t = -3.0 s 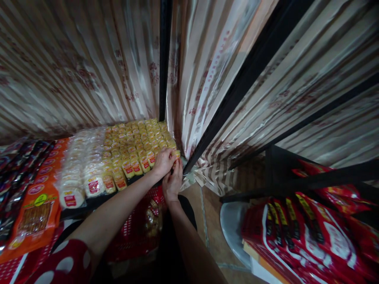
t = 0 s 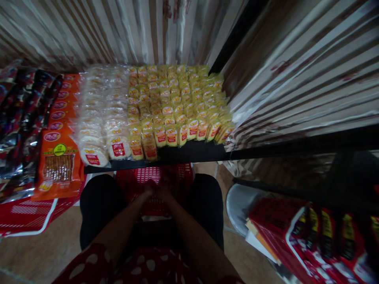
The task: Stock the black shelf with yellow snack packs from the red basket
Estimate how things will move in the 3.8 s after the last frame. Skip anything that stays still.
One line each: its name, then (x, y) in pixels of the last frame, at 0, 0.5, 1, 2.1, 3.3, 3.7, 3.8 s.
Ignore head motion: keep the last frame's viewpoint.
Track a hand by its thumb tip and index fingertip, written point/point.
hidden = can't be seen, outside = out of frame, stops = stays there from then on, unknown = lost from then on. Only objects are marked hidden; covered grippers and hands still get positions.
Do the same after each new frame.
yellow snack pack: hidden hidden (157, 190) (169, 186) (163, 145) stops

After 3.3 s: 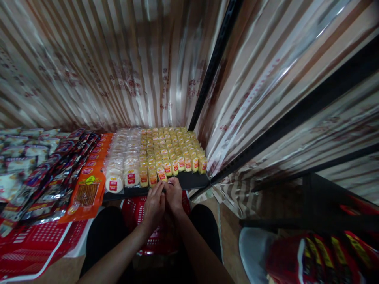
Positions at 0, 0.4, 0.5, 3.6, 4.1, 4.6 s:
yellow snack pack: hidden hidden hidden hidden (161, 214) (169, 209)
left hand: (161, 195)/(165, 185) (159, 194)/(164, 183) (159, 194)/(164, 182) (165, 211)/(164, 209) (164, 213)/(164, 213) (165, 215)/(166, 211)
right hand: (164, 183)/(168, 182) (166, 182)/(167, 180) (166, 182)/(166, 179) (162, 213)/(161, 211) (169, 215)/(166, 202) (178, 208)/(179, 196)

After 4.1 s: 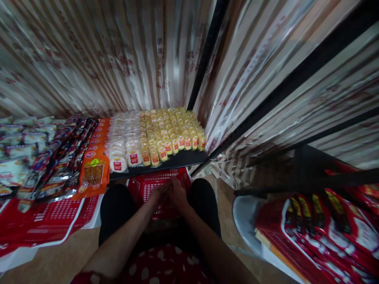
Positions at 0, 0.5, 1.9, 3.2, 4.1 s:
yellow snack pack: (166, 188) (173, 182) (173, 178) (186, 147) (182, 146)
left hand: (168, 187)/(168, 187) (170, 187)/(170, 185) (169, 176)/(172, 172) (184, 159)/(186, 149) (183, 158)/(185, 151)
right hand: (173, 188)/(169, 178) (180, 181)/(181, 171) (175, 183)/(175, 177) (187, 153)/(189, 148) (185, 155)/(185, 146)

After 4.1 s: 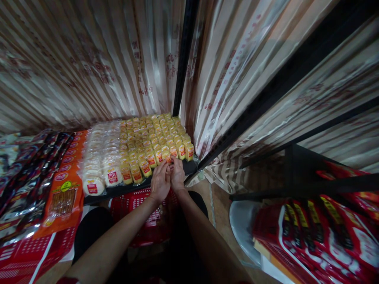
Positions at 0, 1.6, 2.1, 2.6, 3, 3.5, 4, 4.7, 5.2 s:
yellow snack pack: hidden hidden hidden hidden (163, 201) (166, 200) (171, 190) (180, 167) (178, 160)

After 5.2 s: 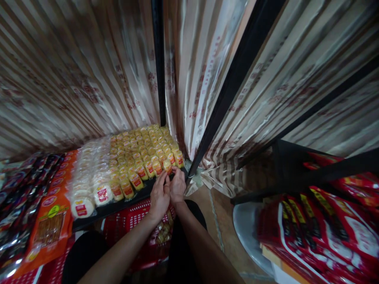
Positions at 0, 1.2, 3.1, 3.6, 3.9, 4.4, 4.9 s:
yellow snack pack: hidden hidden hidden (150, 216) (150, 217) (156, 205) (167, 177)

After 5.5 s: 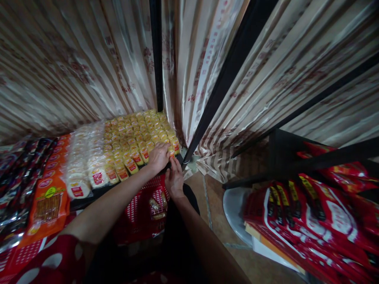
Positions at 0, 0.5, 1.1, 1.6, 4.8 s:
left hand: (168, 152)/(171, 147) (163, 152)/(166, 144) (160, 156)/(165, 155) (167, 160)/(172, 156) unknown
right hand: (169, 170)/(171, 158) (166, 169)/(166, 157) (169, 168)/(167, 153) (169, 166)/(170, 154) (143, 214)/(138, 205)

